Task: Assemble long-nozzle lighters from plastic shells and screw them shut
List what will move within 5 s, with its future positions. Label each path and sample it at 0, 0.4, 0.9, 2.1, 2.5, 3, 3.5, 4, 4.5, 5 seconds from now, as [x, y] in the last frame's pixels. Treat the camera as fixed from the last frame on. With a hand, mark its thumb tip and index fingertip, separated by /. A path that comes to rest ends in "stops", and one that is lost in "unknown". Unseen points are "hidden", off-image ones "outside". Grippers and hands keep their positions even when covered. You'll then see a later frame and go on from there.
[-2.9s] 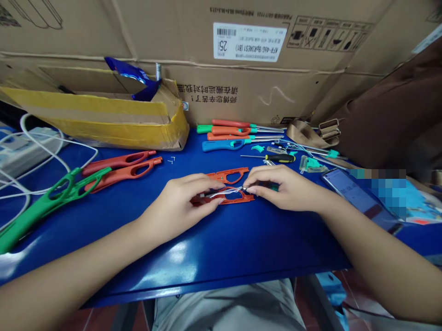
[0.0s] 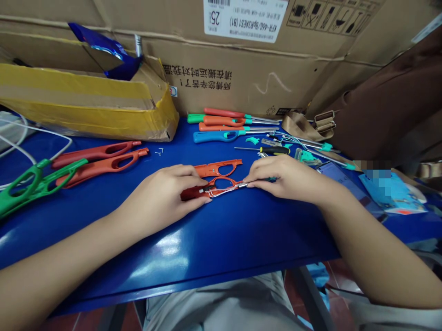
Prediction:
metal lighter nozzle with wires: [256, 182] [256, 180] [255, 183] [255, 185] [254, 186] [256, 188] [253, 190] [251, 189] [247, 191] [245, 193]
left hand: [212, 197]/[211, 188] [210, 197]/[209, 189] [209, 197]/[209, 185] [208, 198]/[211, 185] [209, 198]/[212, 186] [210, 201]/[214, 188] [208, 197]/[212, 194] [212, 191]/[215, 189] [211, 190]/[217, 188] [211, 193]/[222, 190]
right hand: [250, 185]/[244, 189] [251, 180]/[242, 186] [249, 185]/[246, 190] [249, 185]/[248, 191] [243, 190]/[246, 193] [242, 189]/[247, 194] [231, 203]/[229, 201] [231, 199]/[231, 201] [235, 199]/[234, 202] [229, 189]/[223, 188]

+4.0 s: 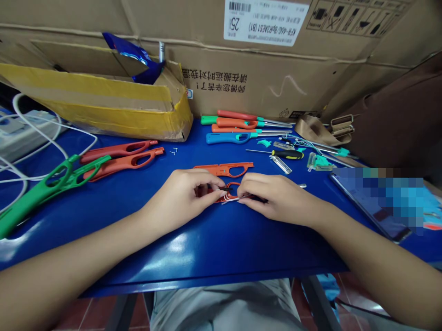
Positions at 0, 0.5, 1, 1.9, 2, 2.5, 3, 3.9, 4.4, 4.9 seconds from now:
orange lighter shell half: [227, 194] [225, 195] [223, 195] [222, 200] [222, 201] [223, 203] [228, 200] [223, 199] stops
metal lighter nozzle with wires: [266, 192] [262, 193] [260, 195] hidden hidden hidden [280, 204] stops
teal plastic trigger: [264, 143] [264, 143] [264, 143] [264, 143] [264, 143] [264, 143] [266, 143] [239, 173] [240, 185] [239, 186]
left hand: [225, 191]/[227, 190] [224, 190]/[229, 189] [224, 194]/[234, 191] [227, 206]/[233, 188] [228, 207]/[234, 189] [229, 207]/[235, 192] [225, 206]/[236, 188] [232, 195]/[236, 190] [237, 196]/[238, 203] [230, 189]/[232, 192]
right hand: [242, 201]/[242, 203] [246, 201]/[246, 204] [241, 190]/[235, 189] [242, 197]/[230, 198] [242, 198]/[230, 199] [240, 200]/[231, 202] [272, 148]/[265, 141] [242, 175]/[244, 165] [240, 190]/[242, 180] [243, 193]/[239, 183]

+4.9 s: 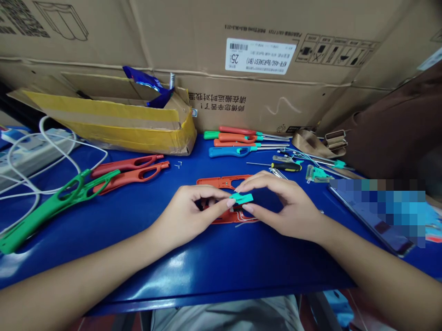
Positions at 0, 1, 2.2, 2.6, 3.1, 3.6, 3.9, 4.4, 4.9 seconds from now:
orange lighter shell half: [227, 215] [233, 214] [227, 213] [226, 213] [224, 218] [223, 219] [224, 218] [224, 217] [222, 223]
teal plastic trigger: [242, 199] [252, 202] [241, 207] [239, 206] [237, 209] [236, 210] [236, 209] [236, 211] [236, 213]
left hand: [233, 202]/[235, 205] [233, 215]/[235, 207] [225, 209]/[227, 211] [223, 211]/[232, 209] [227, 212]/[232, 211] [227, 213]/[230, 210] [225, 213]/[230, 209] [229, 214]/[232, 208] [234, 210]/[232, 207]
right hand: [246, 206]/[241, 196] [263, 207]/[263, 210] [252, 210]/[252, 218] [252, 208]/[250, 215] [249, 211]/[248, 218] [250, 210]/[246, 218] [249, 211]/[246, 218] [248, 215]/[245, 220] [245, 216]/[244, 220]

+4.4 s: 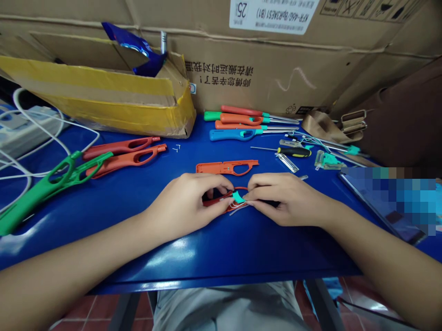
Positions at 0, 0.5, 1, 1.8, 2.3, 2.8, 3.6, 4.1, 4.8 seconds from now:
orange lighter shell half: [224, 203] [222, 210] [220, 207] [226, 201] [229, 198] [230, 195] stops
teal plastic trigger: [238, 198] [238, 200] [235, 203] [235, 197] [236, 193] [240, 191] [238, 190] stops
left hand: [230, 200]/[233, 195] [235, 197]/[233, 194] [232, 212]/[238, 204] [224, 206]/[233, 195] [227, 206]/[237, 194] [226, 205]/[236, 201] stops
right hand: [251, 202]/[247, 207] [247, 203]/[246, 207] [250, 203]/[248, 209] [245, 196]/[246, 202] [246, 205]/[241, 203] [254, 190]/[254, 183] [262, 193]/[258, 198] stops

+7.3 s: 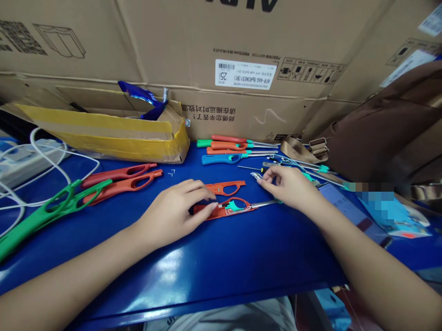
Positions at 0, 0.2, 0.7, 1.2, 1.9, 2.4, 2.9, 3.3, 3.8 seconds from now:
clear lighter gas tank: [260, 178] [239, 192] [223, 206] [217, 202] stops
left hand: [217, 205]/[218, 202] [230, 215]/[232, 195] [225, 216]/[237, 205] [219, 209]/[225, 204] [219, 209]/[224, 205] [217, 209]/[225, 204] [218, 210]/[225, 205] [221, 212]/[228, 206] [221, 209]/[226, 203]
right hand: [258, 183]/[264, 185] [236, 198]/[239, 196] [234, 205]/[232, 205] [242, 201]/[239, 199] [238, 209]/[237, 210] [233, 207]/[234, 208] stops

